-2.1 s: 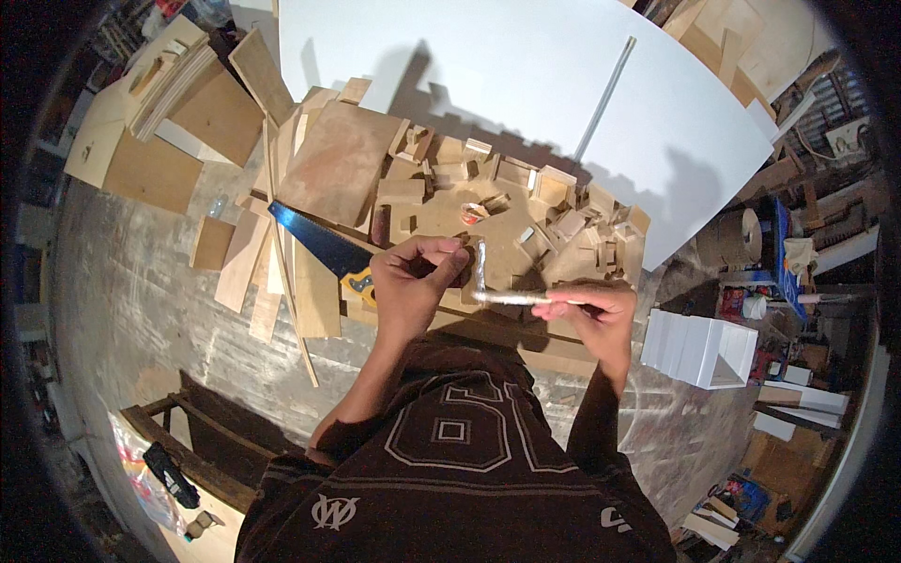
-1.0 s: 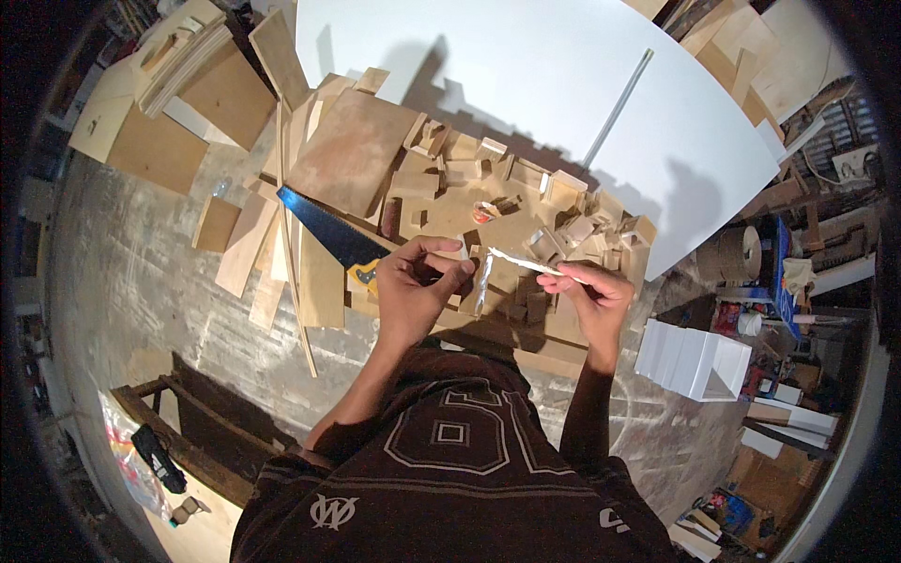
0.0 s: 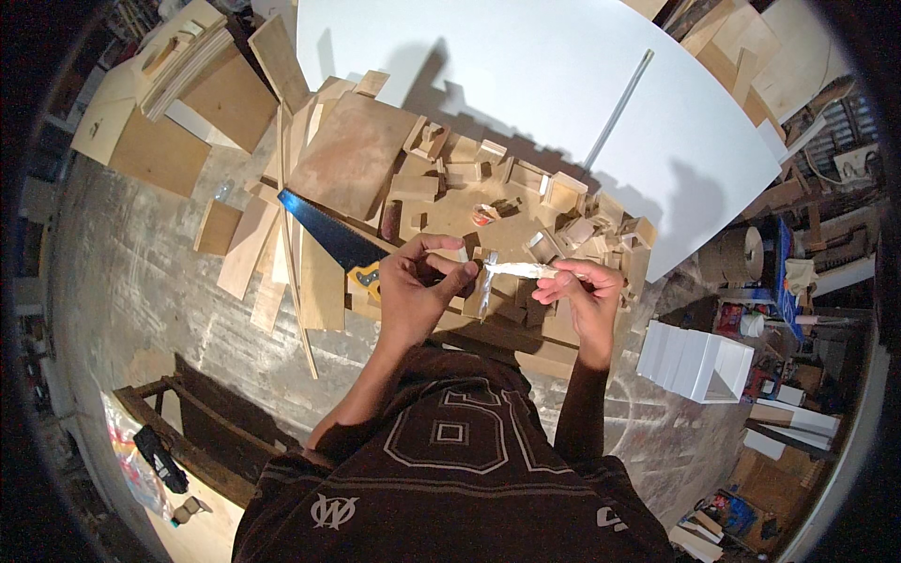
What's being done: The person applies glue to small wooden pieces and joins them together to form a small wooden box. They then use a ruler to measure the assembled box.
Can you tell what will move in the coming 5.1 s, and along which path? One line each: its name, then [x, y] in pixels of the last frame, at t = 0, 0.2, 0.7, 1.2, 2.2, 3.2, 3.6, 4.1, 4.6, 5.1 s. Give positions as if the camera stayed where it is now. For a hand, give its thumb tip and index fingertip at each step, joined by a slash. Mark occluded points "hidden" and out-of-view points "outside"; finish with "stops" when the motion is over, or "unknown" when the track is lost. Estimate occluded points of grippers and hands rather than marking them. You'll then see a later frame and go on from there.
flat wooden glue spreader stick: [525, 269] [522, 278] [524, 298] [526, 306] [516, 319] [507, 314] [506, 307] [508, 306] [509, 262] [509, 237]
thin wooden panel with small legs: [481, 284] [483, 285] [488, 285] [487, 294] [475, 300] [467, 298] [467, 295] [464, 287] [468, 276] [447, 252]
left hand: [470, 266]/[461, 246] [472, 266]/[462, 245] [479, 274]/[466, 250] [472, 283]/[456, 259] [460, 288]/[442, 269] [453, 288]/[431, 266] [453, 287]/[432, 266] [449, 280]/[429, 259] [453, 263]/[432, 242] [430, 241]/[411, 224]
right hand: [560, 270]/[552, 262] [557, 277]/[548, 269] [555, 291]/[547, 286] [558, 297]/[549, 294] [547, 312]/[539, 308] [534, 304]/[528, 303] [535, 300]/[529, 298] [538, 295]/[530, 292] [539, 255]/[531, 256] [538, 236]/[530, 238]

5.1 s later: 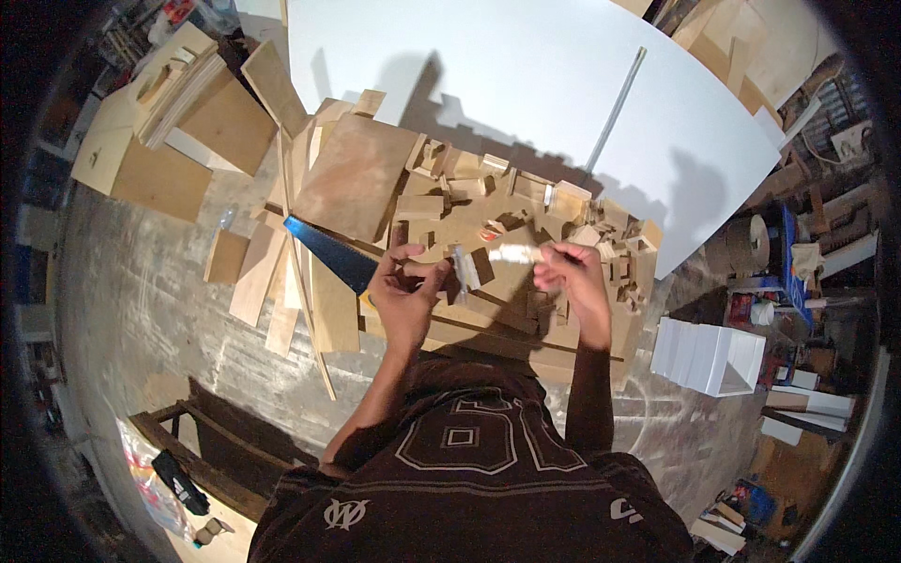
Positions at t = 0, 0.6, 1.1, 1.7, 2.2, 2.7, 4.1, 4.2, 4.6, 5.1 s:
flat wooden glue spreader stick: [518, 253] [494, 230] stops
thin wooden panel with small legs: [458, 274] [429, 297] [475, 301] [539, 335] [550, 320] [554, 326] [610, 329] [615, 332] [625, 338] [629, 339]
rectangular plywood block: [479, 267] [479, 267] [479, 267] [479, 267] [479, 267] [467, 272] [588, 326] [593, 328] [610, 337] [613, 344]
left hand: [441, 265]/[420, 249] [417, 289]/[400, 275] [463, 289]/[443, 259] [530, 344]/[543, 260] [462, 311]/[451, 259] [474, 300]/[457, 248] [570, 365]/[595, 246] [577, 367]/[599, 240] [594, 377]/[608, 227] [599, 384]/[605, 228]
right hand: [546, 251]/[539, 253] [503, 230]/[506, 226] [496, 311]/[487, 286] [547, 340]/[521, 315] [577, 322]/[541, 305] [582, 323]/[547, 307] [589, 375]/[629, 288] [596, 389]/[634, 288] [607, 395]/[645, 292] [615, 396]/[651, 292]

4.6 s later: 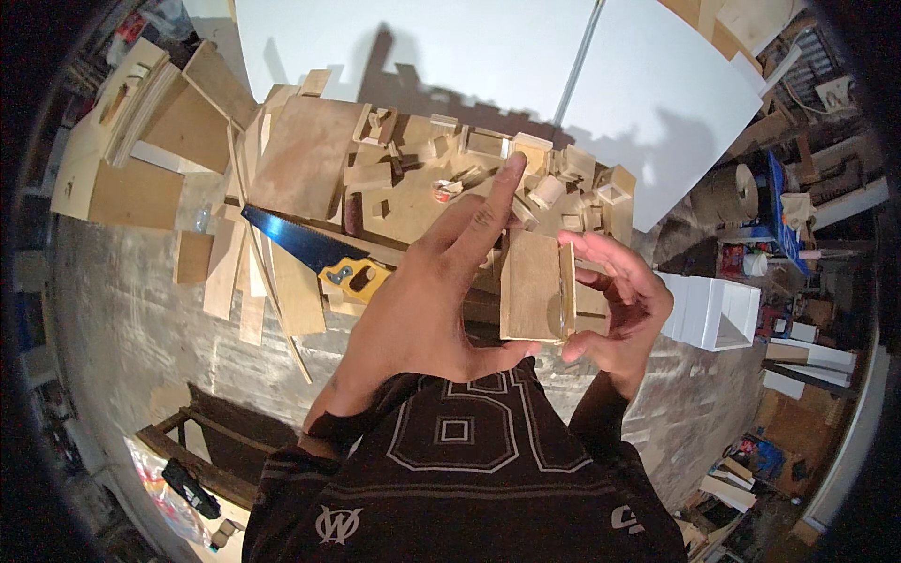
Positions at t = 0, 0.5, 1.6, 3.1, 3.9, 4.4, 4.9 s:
thin wooden panel with small legs: [567, 289] [574, 289] [579, 294] [580, 310] [579, 318] [592, 326] [586, 321]
rectangular plywood block: [532, 287] [536, 296] [540, 303] [541, 322] [536, 324] [553, 337] [546, 328]
left hand: [531, 337]/[515, 154] [540, 346]/[509, 155] [552, 347]/[494, 146] [547, 370]/[456, 165] [550, 376]/[422, 170] [558, 398]/[449, 188] [558, 388]/[444, 170]
right hand: [551, 358]/[590, 233] [559, 360]/[599, 233] [580, 366]/[601, 242] [594, 363]/[585, 271] [585, 369]/[584, 268] [563, 371]/[576, 267] [564, 367]/[577, 256]

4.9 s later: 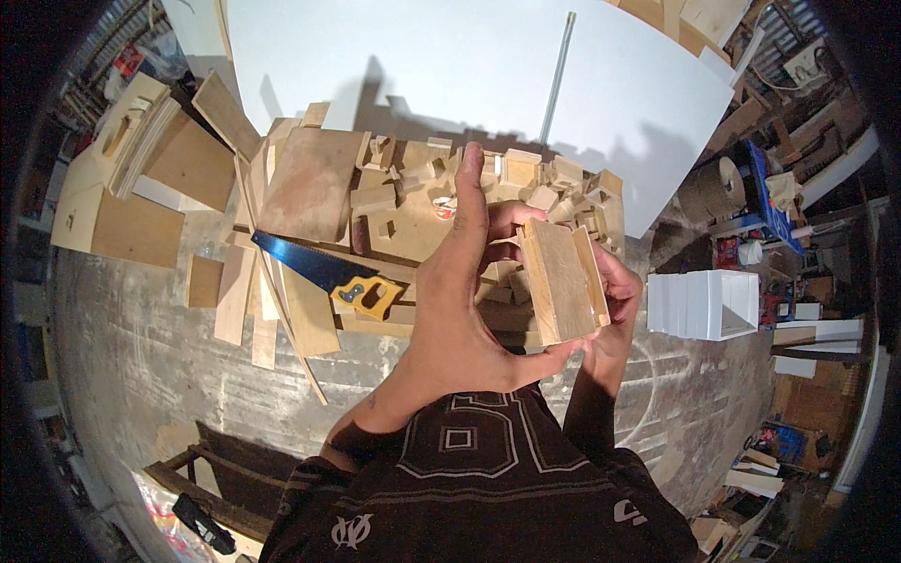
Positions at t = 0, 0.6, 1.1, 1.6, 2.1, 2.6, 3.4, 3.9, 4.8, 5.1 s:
thin wooden panel with small legs: [591, 274] [589, 261] [589, 250] [587, 246] [589, 252] [572, 249] [557, 249] [557, 249] [562, 290] [565, 285]
rectangular plywood block: [558, 281] [555, 268] [554, 258] [552, 251] [554, 255] [540, 253] [526, 252] [524, 256] [549, 334] [556, 332]
left hand: [577, 332]/[463, 148] [576, 318]/[461, 143] [583, 303]/[462, 139] [586, 291]/[462, 145] [581, 298]/[467, 156] [561, 290]/[456, 166] [542, 293]/[443, 174] [545, 300]/[435, 174] [550, 344]/[551, 252] [561, 349]/[560, 287]
right hand: [579, 326]/[575, 234] [585, 315]/[579, 229] [591, 305]/[579, 227] [591, 294]/[577, 223] [594, 296]/[578, 229] [572, 282]/[568, 228] [561, 290]/[556, 239] [566, 292]/[560, 241] [590, 308]/[561, 266] [589, 297]/[558, 257]

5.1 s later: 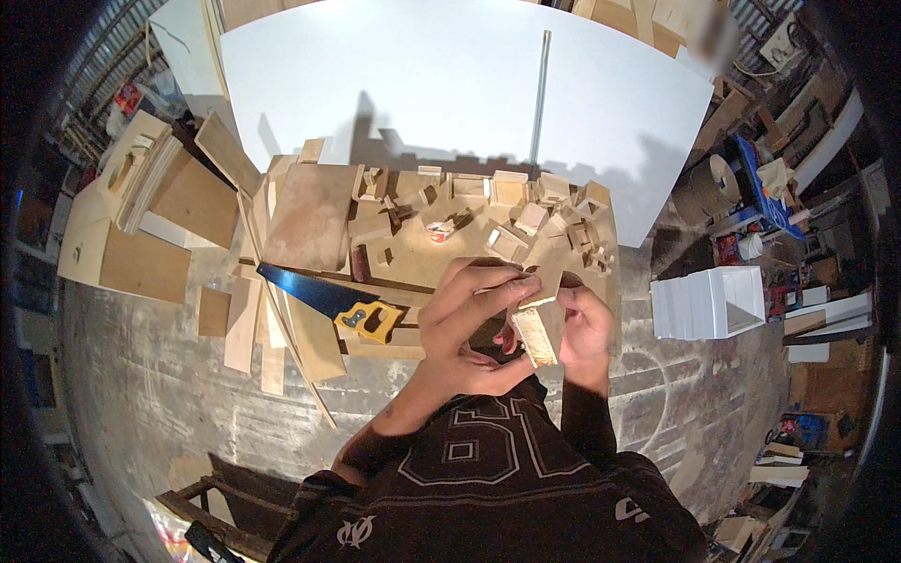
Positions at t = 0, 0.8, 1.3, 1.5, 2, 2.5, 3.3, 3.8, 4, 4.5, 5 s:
thin wooden panel with small legs: [542, 286] [524, 263] [534, 264] [549, 259] [561, 254] [619, 240] [545, 223] [494, 209] [490, 199] [471, 217] [487, 213]
rectangular plywood block: [538, 331] [537, 306] [555, 278] [570, 273] [585, 266] [639, 250] [571, 234] [514, 219] [512, 209] [496, 225] [510, 222]
left hand: [542, 345]/[531, 283] [536, 329]/[509, 265] [542, 343]/[506, 186] [558, 325]/[528, 180] [581, 312]/[541, 194] [639, 294]/[595, 179] [566, 284]/[521, 171] [515, 261]/[476, 156] [510, 250]/[471, 150] [500, 263]/[458, 172] [511, 257]/[468, 169]
right hand: [569, 297]/[536, 262] [548, 331]/[532, 242] [552, 337]/[573, 231] [563, 331]/[588, 226] [605, 319]/[589, 272] [647, 310]/[641, 216] [580, 275]/[578, 199] [517, 265]/[538, 187] [512, 259]/[542, 179] [558, 422]/[568, 427] [551, 435]/[552, 446]

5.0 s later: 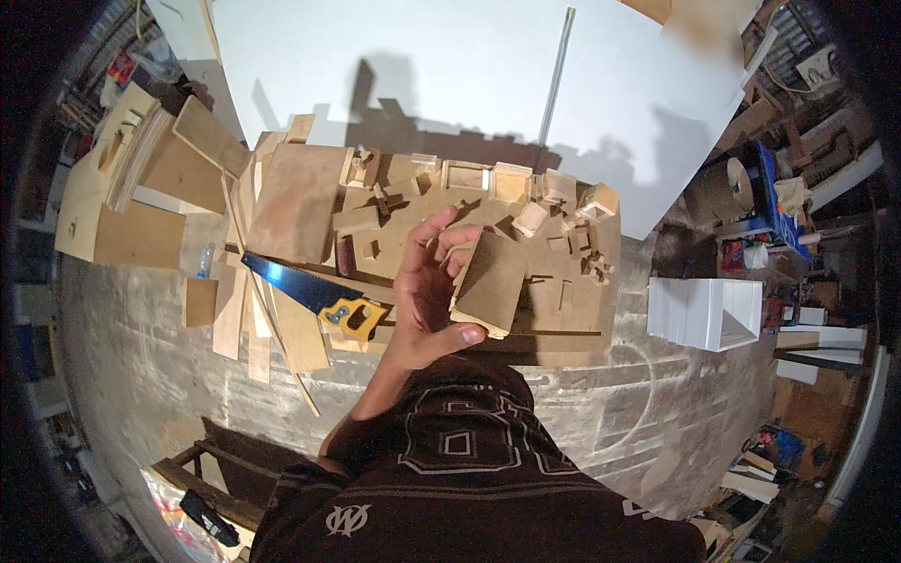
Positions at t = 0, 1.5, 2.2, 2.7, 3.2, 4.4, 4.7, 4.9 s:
thin wooden panel with small legs: [466, 272] [504, 269] [526, 281] [467, 268] [467, 292] [455, 309] [460, 302] [460, 299]
rectangular plywood block: [491, 284] [531, 284] [552, 305] [480, 308] [471, 335] [493, 352] [498, 343] [498, 341]
left hand: [486, 330]/[450, 207] [530, 328]/[489, 217] [547, 339]/[490, 240] [388, 324]/[474, 241] [385, 344]/[469, 254] [416, 339]/[464, 308] [420, 330]/[464, 301] [419, 328]/[464, 299]
right hand: [527, 437]/[527, 446] [564, 339]/[568, 326] [565, 342]/[572, 247] [544, 343]/[564, 271] [524, 385]/[546, 282] [473, 315]/[460, 302] [476, 307]/[465, 293] [477, 303]/[467, 291]

